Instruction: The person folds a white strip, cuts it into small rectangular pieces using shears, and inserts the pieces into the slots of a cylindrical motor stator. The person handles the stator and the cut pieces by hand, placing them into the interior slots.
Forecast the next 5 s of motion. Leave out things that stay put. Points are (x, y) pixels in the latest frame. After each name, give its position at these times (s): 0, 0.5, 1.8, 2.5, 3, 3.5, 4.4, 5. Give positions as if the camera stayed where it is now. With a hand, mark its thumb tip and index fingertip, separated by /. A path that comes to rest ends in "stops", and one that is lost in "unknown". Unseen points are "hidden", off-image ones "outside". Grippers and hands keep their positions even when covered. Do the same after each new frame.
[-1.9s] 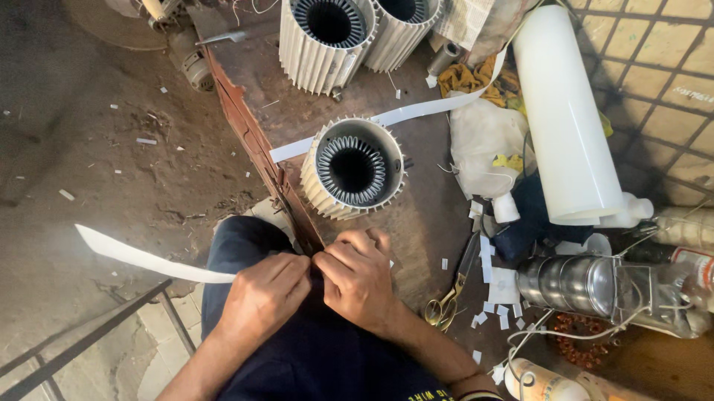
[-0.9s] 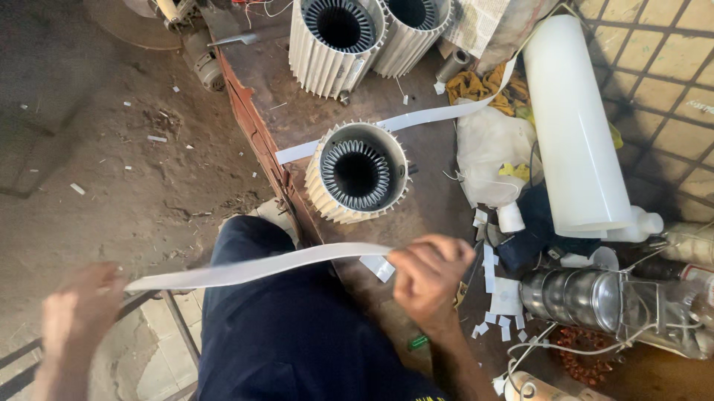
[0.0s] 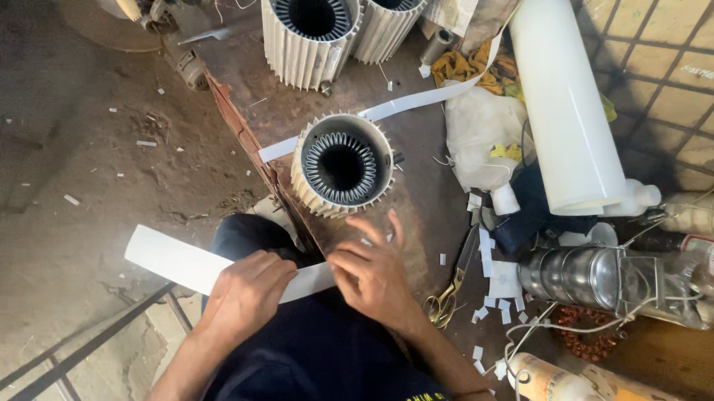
wide white plastic strip: (262, 283) (251, 306) (236, 285) (343, 248) (375, 227) (363, 245) (298, 237) (326, 203)
finned cylindrical motor stator: (341, 166) (341, 166) (341, 166) (341, 166) (341, 166) (335, 165) (327, 120) (327, 120)
left hand: (290, 282)/(289, 276) (252, 320)/(267, 300) (235, 296)/(239, 283) (103, 285)/(107, 277) (222, 265)/(242, 252) (236, 289)/(238, 277) (193, 299)/(189, 289) (227, 265)/(223, 253)
right hand: (336, 270)/(333, 267) (372, 261)/(371, 262) (322, 288)/(321, 281) (445, 232)/(446, 228) (435, 184)/(441, 166) (319, 216)/(389, 165) (369, 219)/(388, 194) (406, 150)/(430, 134)

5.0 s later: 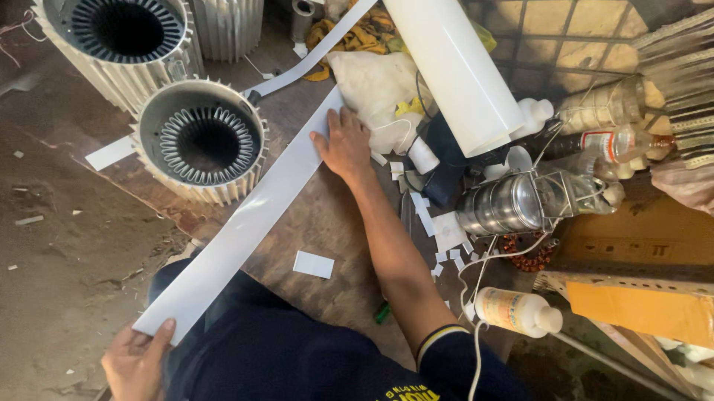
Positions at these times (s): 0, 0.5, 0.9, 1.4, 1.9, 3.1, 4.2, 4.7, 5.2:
wide white plastic strip: (251, 219) (269, 202) (274, 203) (269, 205) (261, 203) stops
finned cylindrical motor stator: (203, 143) (203, 143) (206, 142) (175, 129) (187, 140) stops
brass-handled shears: (407, 223) (407, 223) (407, 223) (407, 223) (407, 223) (407, 223) (294, 290) stops
narrow white plastic strip: (281, 80) (281, 80) (257, 83) (242, 90) (255, 102) stops
small white rectangular template piece: (314, 264) (314, 264) (314, 264) (314, 264) (314, 264) (175, 365) (200, 317) (201, 306) (207, 306)
left hand: (169, 324)/(160, 313) (206, 309)/(192, 297) (211, 308)/(197, 296) (209, 306)/(197, 295) (193, 295)/(180, 287) (168, 353)/(173, 346) (188, 316)/(186, 310) (186, 306)/(181, 299) (195, 308)/(188, 303)
right hand: (314, 136)/(332, 111) (291, 152)/(313, 118) (219, 201)/(254, 140) (186, 194)/(232, 132) (257, 216)/(263, 185) (372, 267)/(379, 256) (308, 308)/(316, 317) (305, 313)/(311, 324) (308, 311)/(313, 322)

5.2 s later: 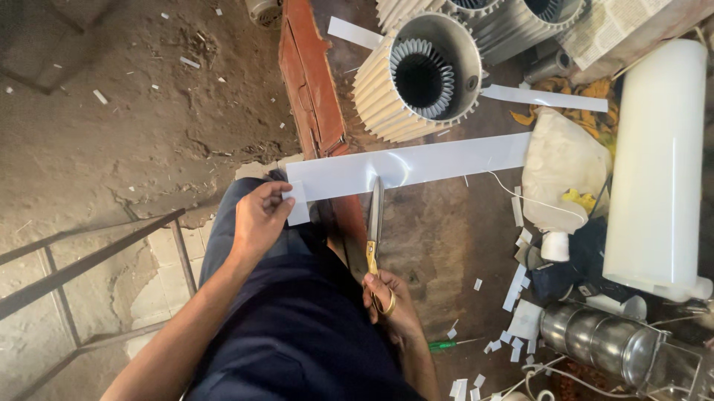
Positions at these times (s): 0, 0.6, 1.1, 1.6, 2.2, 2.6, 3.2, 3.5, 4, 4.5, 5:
brass-handled shears: (371, 250) (371, 252) (354, 281) (325, 243) (321, 236) (321, 240) (319, 241) (320, 239) (317, 238) (316, 238) (321, 242)
small white rectangular template piece: (296, 205) (301, 198) (302, 199) (302, 198) (302, 197) (302, 198) (298, 183) (299, 179) (298, 180) (297, 182) (280, 199)
left hand: (291, 199)/(288, 191) (296, 194)/(287, 192) (298, 194)/(289, 191) (297, 190)/(289, 189) (297, 191)/(290, 191) (297, 191)/(291, 191) (297, 176)/(288, 173) (295, 174)/(284, 167) (292, 173)/(287, 170) (291, 175)/(287, 173) (277, 187)/(267, 168)
right hand: (369, 273)/(364, 285) (370, 275)/(361, 287) (386, 307)/(363, 324) (344, 269)/(331, 283) (324, 262)/(326, 276) (315, 268)/(323, 275) (315, 269)/(327, 280) (320, 266)/(330, 277) (325, 258)/(329, 274) (314, 263)/(331, 275) (328, 271)/(336, 284)

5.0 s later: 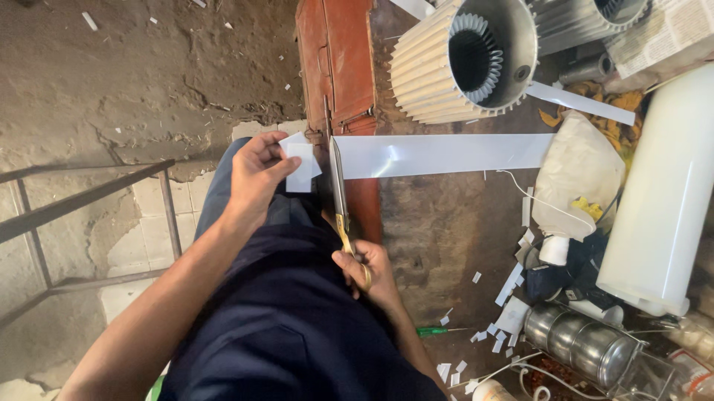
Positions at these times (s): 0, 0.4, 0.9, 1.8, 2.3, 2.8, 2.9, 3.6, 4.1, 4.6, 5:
brass-handled shears: (341, 225) (405, 240) (391, 234) (380, 259) (362, 235) (354, 226) (353, 226) (353, 225) (354, 224) (353, 223) (352, 215)
small white rectangular template piece: (299, 172) (387, 197) (328, 179) (342, 169) (344, 169) (341, 169) (340, 169) (341, 170) (338, 151) stops
small white cut rectangle: (301, 150) (394, 189) (440, 207) stops
left hand: (298, 158)/(290, 137) (388, 190)/(393, 170) (330, 171)/(332, 162) (340, 161)/(332, 155) (341, 160)/(334, 153) (339, 161)/(333, 152) (339, 161)/(332, 152) (340, 162)/(333, 153) (338, 142)/(329, 135) stops
right hand: (337, 253)/(342, 267) (393, 274)/(386, 287) (384, 259)/(377, 272) (405, 297)/(375, 298) (376, 262)/(355, 272) (352, 249)/(348, 263) (345, 250)/(352, 265) (341, 252)/(352, 265) (349, 246)/(353, 265) (351, 247)/(350, 263) (354, 234)/(349, 252)

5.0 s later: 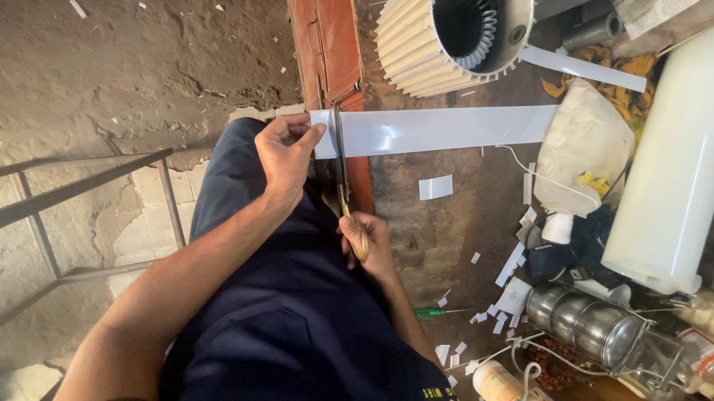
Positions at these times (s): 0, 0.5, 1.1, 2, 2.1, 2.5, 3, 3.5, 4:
wide white plastic strip: (433, 129) (440, 129) (452, 125) (445, 125) stops
brass-handled shears: (343, 198) (344, 203) (326, 212) (385, 207) (389, 210) (372, 232) (357, 202) stops
small white rectangular template piece: (324, 134) (323, 134) (405, 161) (344, 146) (343, 147) (342, 144) (340, 145) (341, 145) (342, 133)
left hand: (322, 125)/(315, 118) (321, 126)/(314, 119) (405, 150)/(408, 138) (341, 143)/(331, 134) (340, 140)/(332, 132) (337, 140)/(330, 126) (337, 139)/(331, 126) (338, 139)/(333, 125) (340, 126)/(334, 112)
right hand: (345, 218)/(342, 236) (331, 222)/(344, 239) (324, 244)/(335, 253) (381, 236)/(374, 248) (388, 243)/(377, 250) (401, 269)/(376, 268) (369, 226)/(352, 240) (347, 228)/(355, 242) (349, 229)/(357, 242)

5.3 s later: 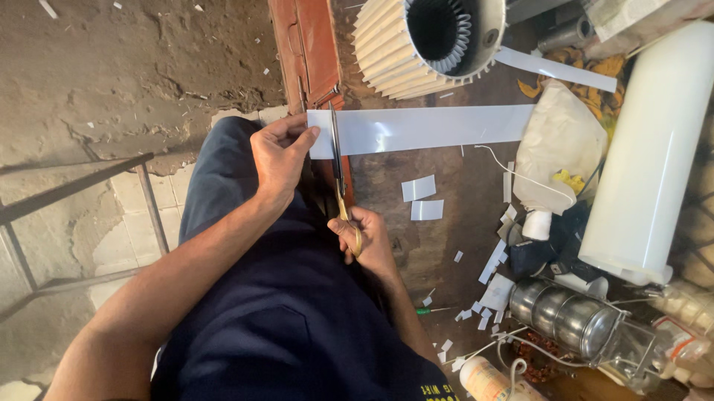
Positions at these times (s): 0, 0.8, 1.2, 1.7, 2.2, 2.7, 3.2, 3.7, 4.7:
wide white plastic strip: (422, 128) (420, 124) (420, 124) (413, 122) (409, 121) (409, 122) (407, 124) (406, 126) (426, 123)
brass-handled shears: (340, 195) (371, 208) (358, 208) (341, 223) (328, 196) (327, 197) (328, 199) (327, 191) (445, 241)
small white rectangular template piece: (320, 135) (325, 162) (328, 146) (313, 142) (308, 141) (308, 141) (306, 131) (305, 132) (405, 182)
left hand: (315, 128)/(311, 115) (322, 151)/(323, 140) (325, 139)/(316, 132) (308, 136)/(302, 119) (305, 136)/(300, 119) (304, 137)/(298, 118) (302, 124)/(296, 109) (299, 126)/(295, 112) (406, 168)/(407, 163)
right hand: (328, 220)/(337, 233) (362, 239)/(351, 238) (354, 242)/(344, 244) (367, 256)/(345, 263) (343, 223)/(326, 237) (321, 228)/(327, 241) (333, 223)/(326, 238) (326, 214)/(324, 231) (429, 257)/(424, 261)

